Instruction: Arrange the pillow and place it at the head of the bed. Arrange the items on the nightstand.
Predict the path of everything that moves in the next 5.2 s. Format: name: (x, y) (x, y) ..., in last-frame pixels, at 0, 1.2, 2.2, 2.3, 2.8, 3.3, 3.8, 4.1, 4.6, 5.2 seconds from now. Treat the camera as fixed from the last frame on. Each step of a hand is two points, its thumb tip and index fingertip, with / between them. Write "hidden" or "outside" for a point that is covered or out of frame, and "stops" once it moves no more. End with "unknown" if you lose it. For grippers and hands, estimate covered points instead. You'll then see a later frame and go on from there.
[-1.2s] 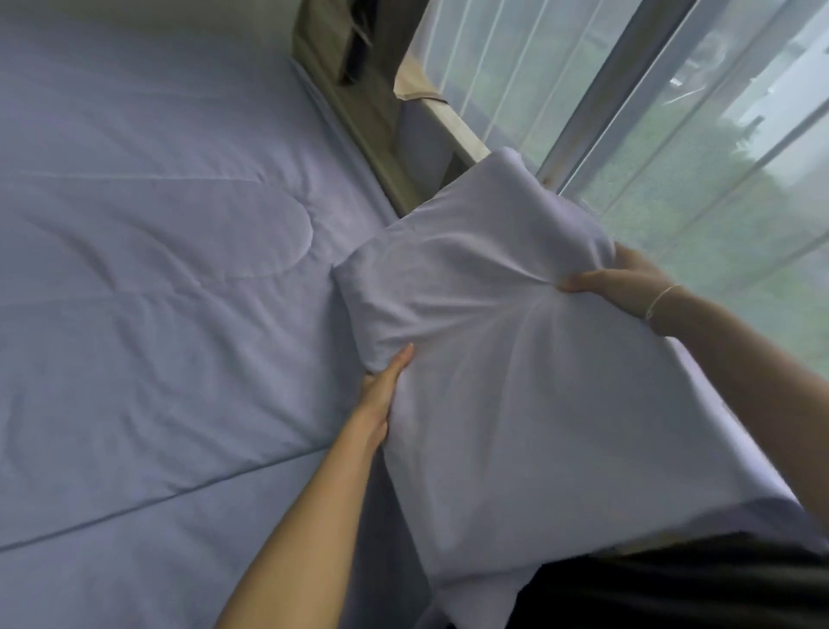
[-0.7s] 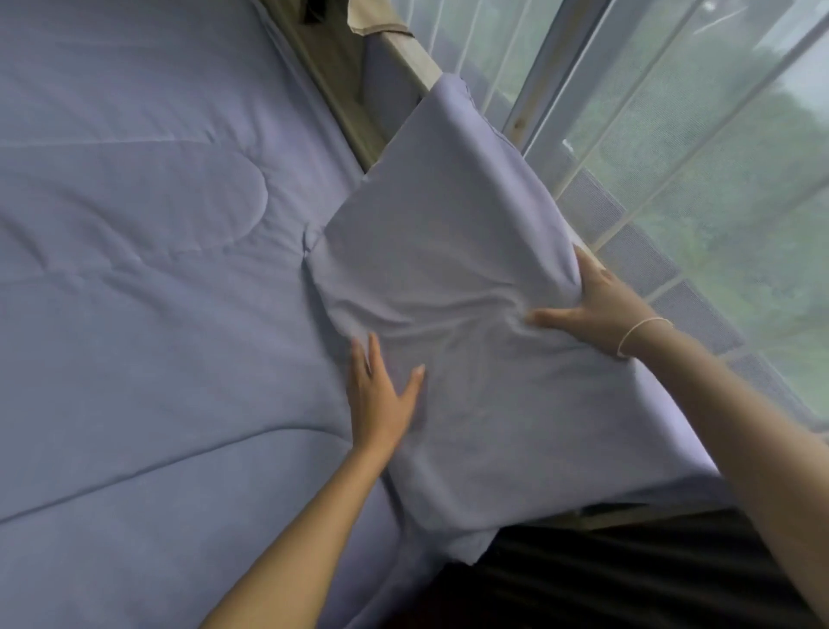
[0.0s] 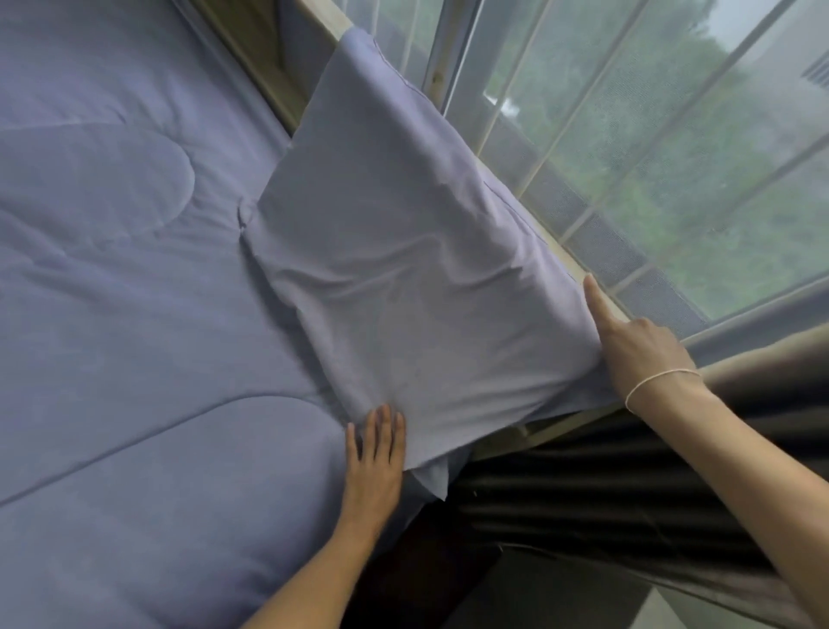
lavender pillow: (417, 283) (427, 288) (426, 279) (451, 503) stops
left hand: (388, 461)/(387, 417) (389, 332)/(365, 300) (266, 362)/(252, 316) (233, 369)/(243, 340) (397, 539)/(419, 502) outside outside outside outside outside
right hand: (623, 339)/(588, 269) (474, 254)/(491, 208) (523, 394)/(546, 322) (520, 420)/(543, 352) outside outside outside outside outside outside

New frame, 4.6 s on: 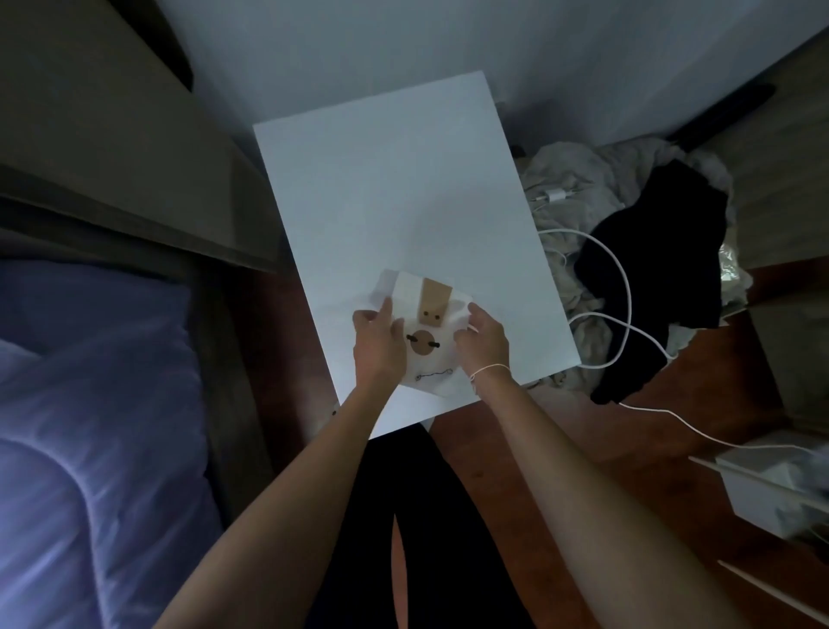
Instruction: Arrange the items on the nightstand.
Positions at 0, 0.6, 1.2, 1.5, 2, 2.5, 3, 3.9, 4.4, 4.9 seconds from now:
white picture frame with cartoon girl: (425, 332) (414, 285) (380, 263) (384, 250) (391, 246) (416, 256) (449, 256) (424, 253) (380, 124) (376, 98)
left hand: (395, 316)/(382, 293) (376, 254)/(386, 258) (351, 248)/(315, 196) (360, 227)/(336, 167) (381, 239)/(359, 161) (434, 205)/(438, 182) (472, 199)/(475, 203) (377, 279)/(376, 230) (367, 192)/(340, 143) (357, 160)/(330, 114)
right hand: (466, 335)/(471, 304) (453, 327)/(450, 291) (406, 315)/(406, 290) (423, 281)/(428, 228) (409, 284)/(413, 244) (428, 282)/(431, 257) (478, 298)/(478, 279) (442, 318)/(465, 266) (421, 165)/(423, 118) (411, 141)/(416, 93)

